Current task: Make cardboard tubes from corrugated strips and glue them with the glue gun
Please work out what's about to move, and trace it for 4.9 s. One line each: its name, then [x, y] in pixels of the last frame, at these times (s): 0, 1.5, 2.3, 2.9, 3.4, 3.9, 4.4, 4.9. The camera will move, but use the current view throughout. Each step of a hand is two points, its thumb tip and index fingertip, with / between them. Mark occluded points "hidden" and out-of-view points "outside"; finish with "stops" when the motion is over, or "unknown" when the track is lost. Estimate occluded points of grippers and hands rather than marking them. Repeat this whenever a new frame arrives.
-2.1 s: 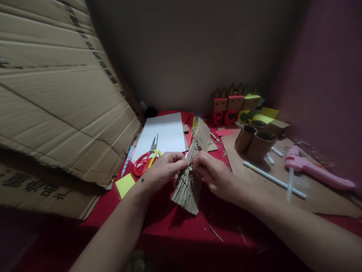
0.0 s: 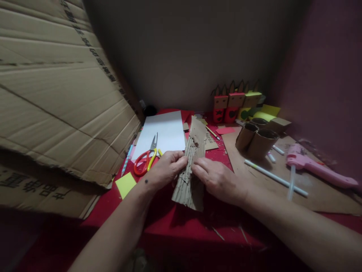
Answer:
right hand: [199, 171]/[192, 176] [194, 180]/[195, 183] [192, 180]/[191, 184] [196, 177]/[196, 180] [194, 172]/[195, 176] [193, 176]/[193, 180] [200, 169]/[198, 168] [202, 166]/[200, 169]

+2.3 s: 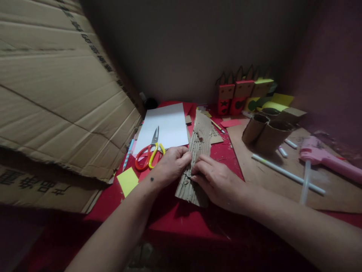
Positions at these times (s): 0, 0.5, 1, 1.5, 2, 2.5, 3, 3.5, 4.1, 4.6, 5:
long corrugated cardboard strip: [197, 157] [198, 158] [199, 159] [200, 160] [200, 160] [200, 160] [199, 160] [202, 160] [202, 170] [171, 156] [177, 155]
right hand: [195, 176]/[193, 180] [199, 172]/[200, 176] [197, 168]/[199, 172] [197, 171]/[197, 176] [204, 164]/[201, 163] [205, 161]/[203, 164] [203, 164]/[203, 167] [214, 148]/[211, 148] [207, 146]/[209, 150] [206, 153]/[208, 158] [191, 156]/[181, 158]

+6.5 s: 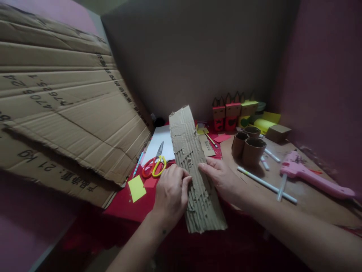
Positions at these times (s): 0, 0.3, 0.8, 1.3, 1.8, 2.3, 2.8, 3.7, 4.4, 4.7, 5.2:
long corrugated cardboard strip: [192, 165] [196, 166] [197, 158] [193, 155] [202, 156] [200, 153] [203, 154] [208, 155] [205, 156] [207, 160] [206, 161]
left hand: [187, 176]/[188, 182] [188, 186]/[191, 187] [195, 173]/[192, 171] [195, 170]/[195, 176] [199, 193]/[194, 206] [201, 167]/[201, 168] [209, 185]/[211, 192] [211, 180]/[211, 184] [203, 175]/[203, 178] [192, 168]/[192, 169] [194, 168]/[197, 170]
right hand: [198, 165]/[193, 167] [200, 162]/[197, 161] [206, 158]/[193, 169] [201, 162]/[193, 168] [212, 150]/[197, 171] [210, 152]/[193, 164] [214, 149]/[195, 159] [216, 150]/[199, 159] [210, 154]/[196, 164] stops

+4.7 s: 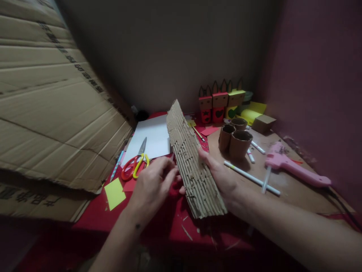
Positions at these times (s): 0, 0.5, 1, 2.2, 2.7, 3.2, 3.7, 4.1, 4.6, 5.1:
long corrugated cardboard strip: [191, 159] [190, 161] [192, 159] [189, 160] [192, 162] [192, 159] [193, 158] [195, 152] [192, 155] [191, 155]
left hand: [175, 169]/[175, 170] [176, 169]/[180, 171] [193, 183]/[196, 188] [189, 178]/[191, 183] [188, 185]/[190, 184] [192, 195]/[195, 196] [183, 190]/[188, 190] [198, 224]/[201, 233] [192, 193]/[196, 196] [189, 187]/[194, 191]
right hand: [198, 150]/[177, 165] [197, 151]/[176, 165] [197, 152]/[182, 166] [195, 155]/[176, 164] [198, 150]/[176, 163] [199, 149]/[178, 160] [201, 148]/[177, 161] [203, 145]/[177, 162] [202, 146]/[177, 157] [199, 154]/[179, 162]

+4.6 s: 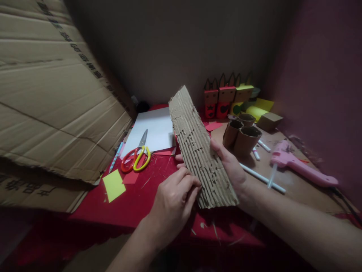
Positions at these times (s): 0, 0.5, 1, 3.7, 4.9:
long corrugated cardboard strip: [199, 148] [197, 148] [188, 155] [179, 109] [186, 132]
left hand: [197, 187]/[202, 190] [194, 181]/[200, 185] [175, 176]/[178, 178] [181, 136]/[182, 130] [193, 148]/[196, 145]
right hand: [209, 140]/[182, 150] [207, 148]/[184, 155] [192, 175]/[184, 163] unknown

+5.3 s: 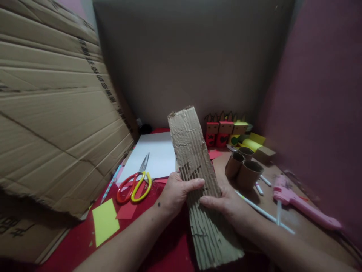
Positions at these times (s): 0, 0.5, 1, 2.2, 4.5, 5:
long corrugated cardboard strip: [197, 178] [198, 193] [190, 188] [186, 168] [183, 178] [166, 166]
left hand: [204, 180]/[204, 172] [200, 175]/[200, 168] [189, 163]/[185, 159] [195, 168]/[194, 162] [186, 159]/[188, 162] [171, 152]/[173, 162]
right hand: [202, 201]/[195, 193] [200, 206]/[192, 199] [199, 225]/[191, 213] [209, 224]/[191, 203] [213, 184]/[196, 193] [208, 186]/[199, 187]

